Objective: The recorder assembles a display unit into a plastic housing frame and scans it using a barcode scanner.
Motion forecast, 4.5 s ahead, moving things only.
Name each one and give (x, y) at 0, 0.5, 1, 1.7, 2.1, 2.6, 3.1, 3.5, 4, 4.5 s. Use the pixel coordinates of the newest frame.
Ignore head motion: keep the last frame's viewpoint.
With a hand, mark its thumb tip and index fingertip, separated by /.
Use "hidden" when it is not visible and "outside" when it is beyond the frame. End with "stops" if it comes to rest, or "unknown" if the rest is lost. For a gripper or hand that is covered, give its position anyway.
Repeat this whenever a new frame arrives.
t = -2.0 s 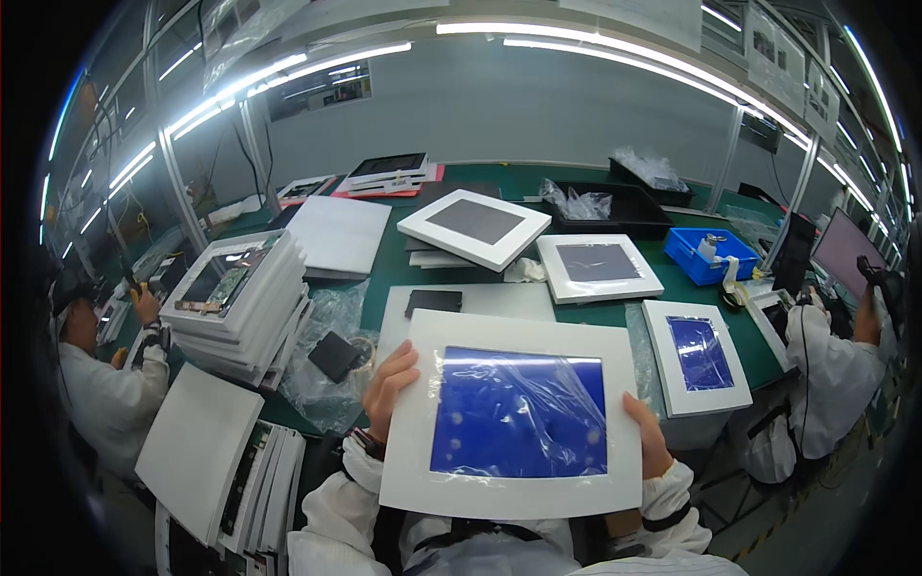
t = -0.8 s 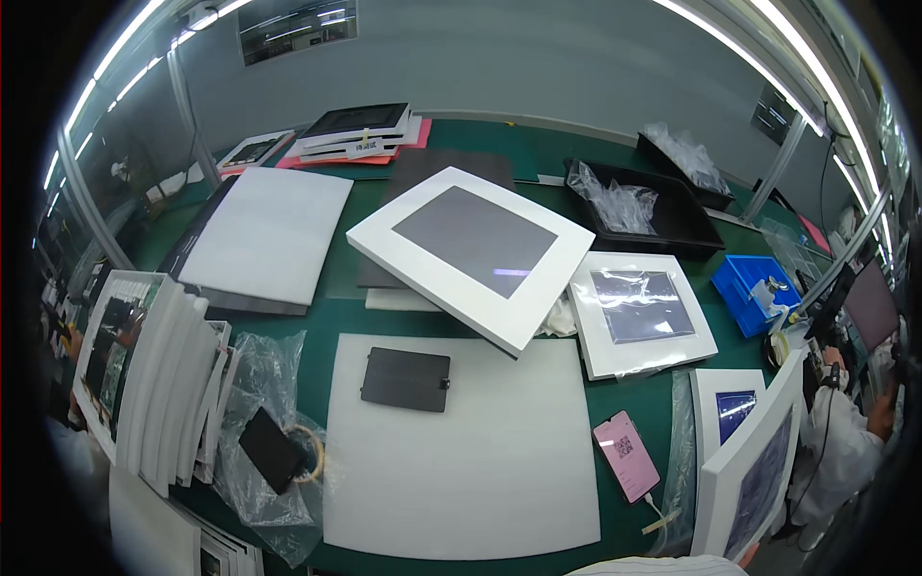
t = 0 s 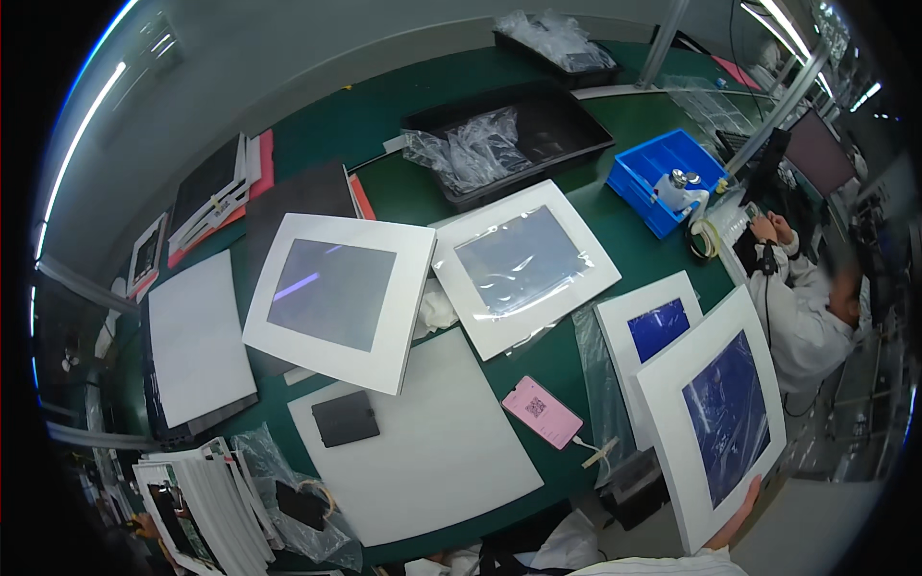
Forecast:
white-framed display unit with blue screen film: (719, 418) (732, 507) (712, 552) (717, 558) (734, 511) (738, 390) (740, 364) (739, 364) (673, 473) (644, 488)
small thin stick tool: hidden hidden hidden hidden hidden hidden hidden (525, 526) (567, 509) (537, 504)
left hand: (438, 457)/(435, 455) (448, 453)/(448, 451) (488, 497)/(489, 493) (512, 519)/(508, 520) (505, 495)/(501, 499) (483, 441)/(480, 448) (476, 498)/(477, 506) (534, 518)/(536, 526) (593, 518)/(576, 503) (561, 520)/(539, 497)
right hand: (760, 474)/(740, 453) (744, 574)/(735, 546) outside outside (748, 555)/(743, 542) (772, 438)/(763, 426) (777, 407)/(768, 395) (784, 398)/(773, 386) (730, 455)/(710, 444) (700, 481)/(675, 473)

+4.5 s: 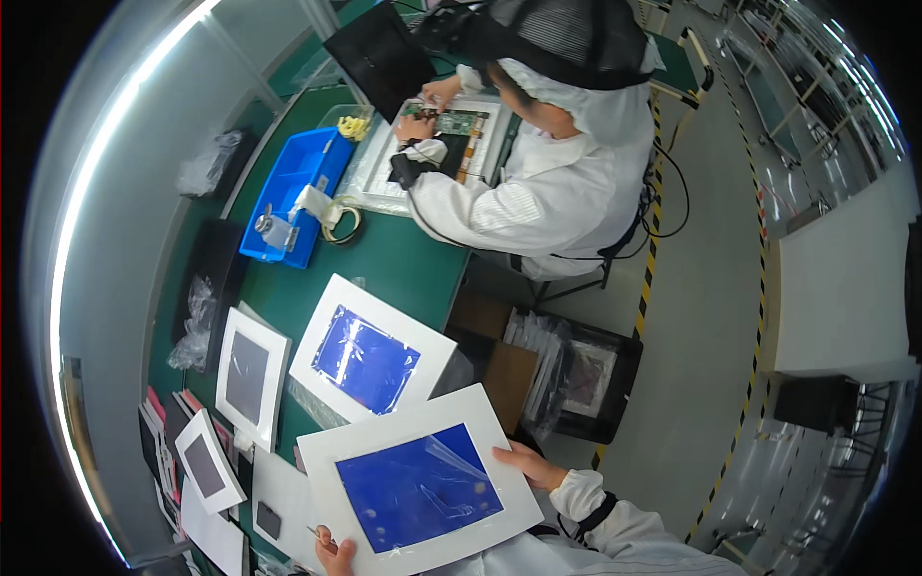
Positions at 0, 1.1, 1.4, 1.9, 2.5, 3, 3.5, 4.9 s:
white-framed display unit with blue screen film: (419, 485) (422, 453) (420, 462) (483, 437) (655, 406) (703, 343) (716, 177) (564, 70)
small thin stick tool: (314, 533) hidden hidden hidden (579, 482) (645, 410) (684, 220) hidden
left hand: (345, 538)/(328, 526) (382, 534)/(368, 525) (394, 549)/(379, 541) (423, 513)/(409, 497) (608, 468)/(597, 465) (668, 397)/(659, 402) (704, 210)/(692, 211) (625, 84)/(639, 92)
right hand: (491, 449)/(479, 442) (560, 426)/(555, 418) (556, 402)/(554, 397) (614, 457)/(611, 451) (676, 467)/(674, 467) (714, 395)/(709, 397) (722, 285)/(717, 285) (450, 77)/(452, 84)

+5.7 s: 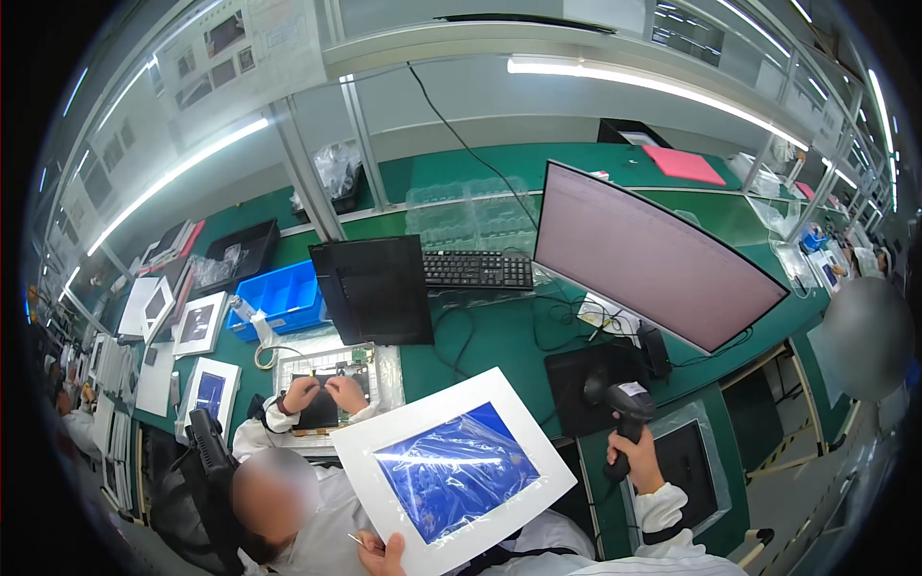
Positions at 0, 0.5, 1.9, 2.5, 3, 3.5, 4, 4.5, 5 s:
white-framed display unit with blue screen film: (455, 471) (453, 454) (494, 339) (514, 380) (536, 376) (518, 383) (519, 383) (523, 381) (526, 405)
black handheld barcode scanner: (628, 418) (608, 430) (603, 411) (629, 422) (617, 426) (580, 443) stops
black plastic back cover: hidden hidden (479, 340) (500, 387) (513, 387) (499, 390) (499, 388) (508, 382) (529, 359)
small thin stick tool: (356, 540) hidden (513, 354) (510, 395) (508, 423) (539, 441) (547, 446) (545, 437) (541, 397)
left hand: (400, 537)/(379, 522) (400, 505)/(371, 511) (499, 369)/(500, 362) (555, 416)/(555, 406) (527, 447)/(509, 438) (532, 452)/(536, 440) (528, 451)/(539, 441) (529, 443)/(538, 433) (541, 397)/(544, 392)
right hand: (614, 437)/(618, 414) (588, 446)/(595, 426) (580, 433)/(584, 417) (601, 445)/(607, 432) (588, 450)/(595, 437) (547, 460)/(561, 451) (545, 459)/(557, 450) stops

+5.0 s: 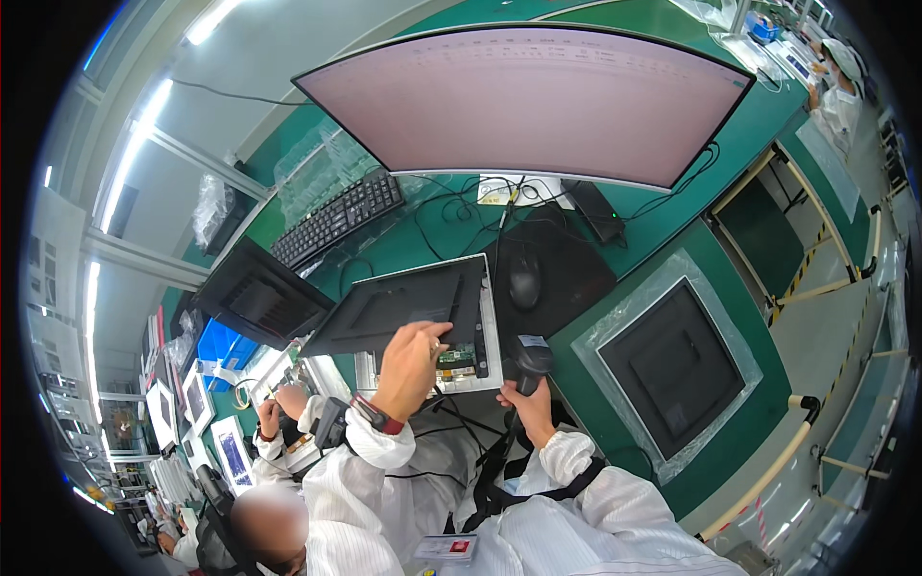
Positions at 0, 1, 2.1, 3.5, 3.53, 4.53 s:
black handheld barcode scanner: (530, 367) (497, 413) (475, 401) (451, 383) (452, 383) (482, 410)
black plastic back cover: (403, 310) (374, 300) stops
small thin stick tool: (438, 347) (425, 288) stops
left hand: (441, 344)/(436, 341) (436, 300)/(416, 297) stops
right hand: (505, 387)/(520, 372) (484, 437)/(494, 420) (469, 425)/(483, 403) (447, 409)/(467, 380) (448, 409)/(468, 380) (475, 433)/(491, 412)

